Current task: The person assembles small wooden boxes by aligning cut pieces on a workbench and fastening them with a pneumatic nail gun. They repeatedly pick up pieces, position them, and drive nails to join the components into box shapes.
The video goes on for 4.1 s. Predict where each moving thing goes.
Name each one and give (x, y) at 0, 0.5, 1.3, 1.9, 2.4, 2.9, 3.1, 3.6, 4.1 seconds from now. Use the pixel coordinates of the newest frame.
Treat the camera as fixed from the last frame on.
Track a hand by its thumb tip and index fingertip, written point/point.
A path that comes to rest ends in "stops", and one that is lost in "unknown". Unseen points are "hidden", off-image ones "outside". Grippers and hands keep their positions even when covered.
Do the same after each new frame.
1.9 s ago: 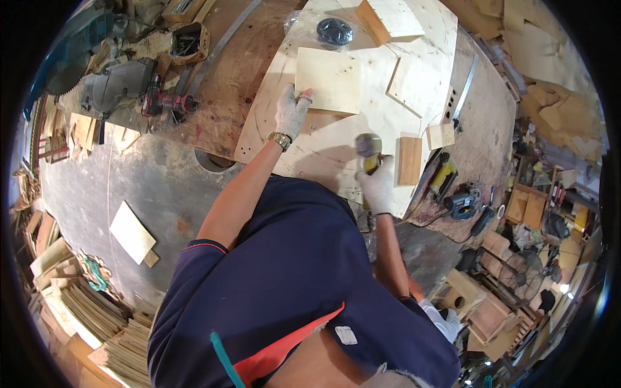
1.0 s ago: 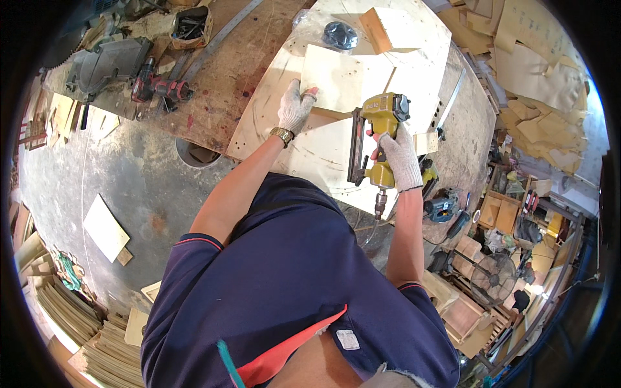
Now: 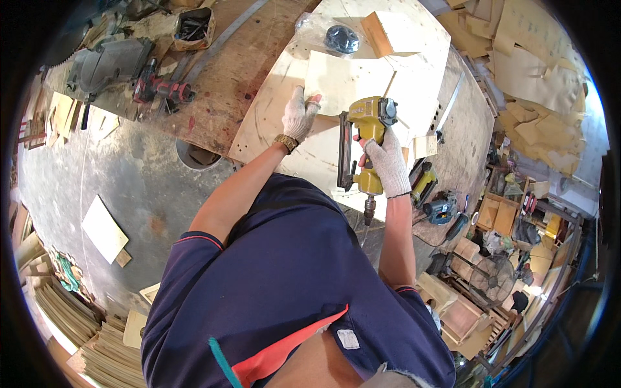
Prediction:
yellow pneumatic nail gun: (367, 143) (364, 140) (342, 136) (334, 134) (376, 153) (370, 175) stops
partly assembled plywood box: (335, 84) (334, 84) (335, 79) (335, 76) (293, 113) (293, 119) (280, 112) (286, 82) (293, 76)
small rectangular wooden side piece: (399, 165) (399, 165) (399, 165) (399, 165) (399, 165) (399, 165) (395, 165) (381, 145) (335, 131)
left hand: (320, 97)/(307, 98) (319, 97)/(307, 98) (313, 92)/(311, 85) (313, 92)/(314, 83) (264, 104)/(281, 108) (224, 109)/(270, 111) (241, 89)/(258, 99) (269, 100)/(280, 102) (248, 72)/(254, 72)
right hand: (365, 141)/(368, 124) (362, 139)/(364, 123) (344, 138)/(346, 120) (336, 135)/(338, 120) (367, 170)/(383, 145) (371, 180)/(388, 176) (380, 181)/(398, 180) (389, 160)/(377, 155) (349, 135)/(348, 136)

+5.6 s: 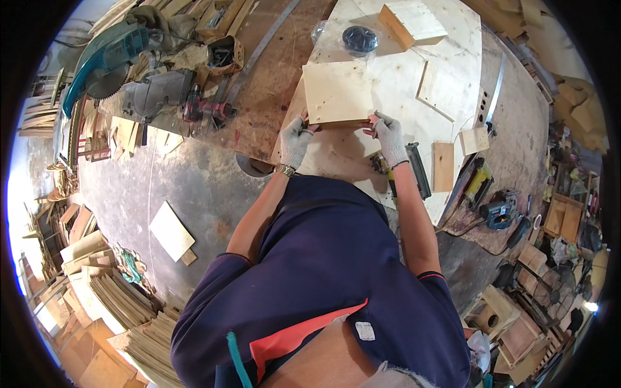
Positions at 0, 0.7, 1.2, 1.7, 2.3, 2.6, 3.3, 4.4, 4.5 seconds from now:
yellow pneumatic nail gun: (398, 172) (398, 172) (398, 172) (398, 172) (398, 172) (398, 172) (398, 172) (404, 144) (404, 144)
left hand: (313, 125)/(310, 110) (310, 123)/(307, 117) (306, 125)/(307, 133) (305, 128)/(304, 134) (310, 129)/(308, 125) (307, 131)/(311, 124) (340, 130)/(342, 122) (350, 129)/(351, 114) (350, 130)/(352, 115)
right hand: (371, 114)/(366, 115) (372, 117)/(371, 118) (371, 119)/(370, 127) (369, 120)/(367, 127) (368, 122)/(368, 112) (369, 122)/(369, 114) (398, 146)/(408, 136) (398, 142)/(404, 131) (398, 144)/(405, 132)

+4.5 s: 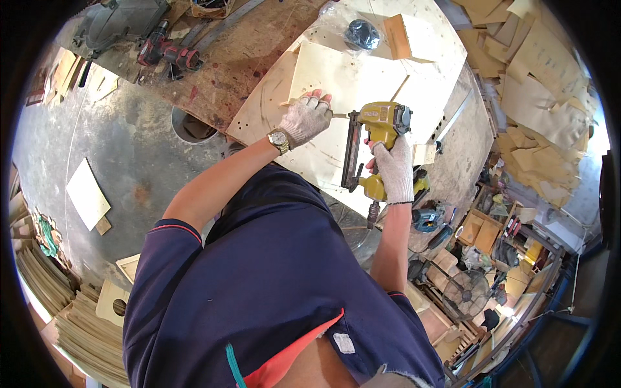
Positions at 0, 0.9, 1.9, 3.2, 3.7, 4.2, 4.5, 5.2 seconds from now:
yellow pneumatic nail gun: (378, 145) (372, 140) (335, 127) (316, 126) (370, 160) (379, 160) (395, 165) (365, 151)
left hand: (319, 113)/(326, 99) (297, 105)/(306, 88) (286, 111)/(296, 102) (303, 87)/(293, 63) (267, 92)/(260, 84) (356, 172)/(350, 144) (369, 168)/(357, 145) (314, 183)/(300, 178)
right hand: (374, 143)/(380, 133) (368, 138)/(376, 133) (336, 137)/(347, 129) (319, 135)/(331, 124) (368, 160)/(381, 149) (367, 163)/(377, 152) (382, 168)/(394, 157) (369, 148)/(373, 144)

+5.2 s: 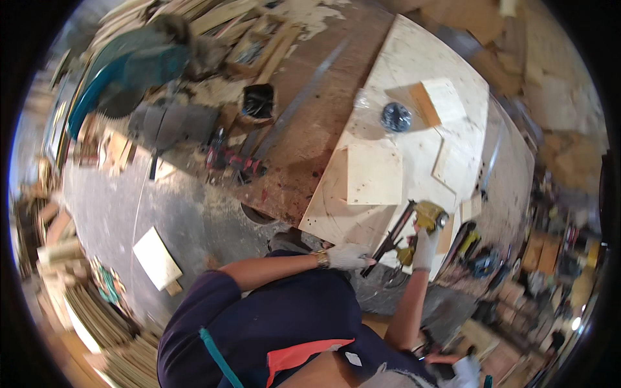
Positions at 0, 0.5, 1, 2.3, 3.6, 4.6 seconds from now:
yellow pneumatic nail gun: (415, 231) (421, 236) (409, 254) (409, 254) (409, 254) hidden
left hand: (376, 264)/(364, 259) (271, 274)/(283, 274) (243, 320)/(250, 324) (249, 302)/(255, 301) outside outside
right hand: (420, 224)/(423, 218) (392, 242)/(401, 238) (240, 343)/(243, 340) (186, 327)/(190, 329) (222, 384)/(223, 383) outside

